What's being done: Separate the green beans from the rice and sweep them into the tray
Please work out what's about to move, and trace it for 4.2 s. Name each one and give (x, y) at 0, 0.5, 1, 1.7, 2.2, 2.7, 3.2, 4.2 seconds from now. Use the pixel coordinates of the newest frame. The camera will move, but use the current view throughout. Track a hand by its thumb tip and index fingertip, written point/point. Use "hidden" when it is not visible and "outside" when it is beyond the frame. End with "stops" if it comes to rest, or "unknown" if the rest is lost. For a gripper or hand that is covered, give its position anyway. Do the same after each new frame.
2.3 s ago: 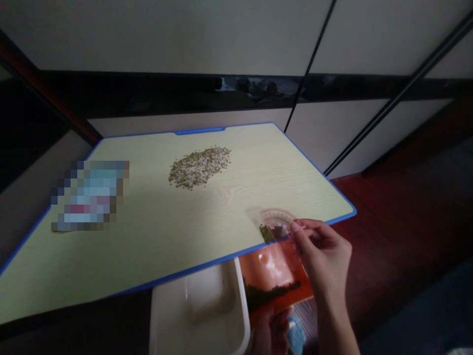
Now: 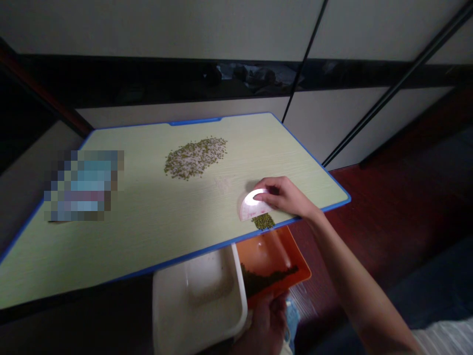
clear plastic protractor: (254, 205) (255, 207) (256, 209) (258, 213) (259, 216) (262, 216) (263, 216) (264, 221)
orange tray: (271, 261) (274, 261) (277, 262) (281, 264) stops
right hand: (255, 197)/(253, 198) (255, 198)/(253, 199) (257, 201)/(255, 201) (257, 205)/(256, 205) (257, 208)/(258, 207) (259, 209)/(259, 208) (260, 209)/(260, 208) (262, 215)/(262, 213)

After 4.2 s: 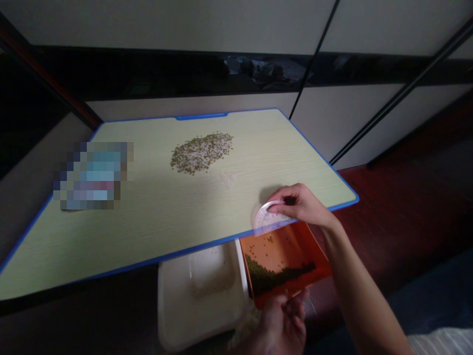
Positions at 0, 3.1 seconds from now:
clear plastic protractor: (269, 218) (230, 170)
orange tray: (285, 260) (266, 248)
right hand: (267, 211)/(267, 210) (233, 164)/(244, 169)

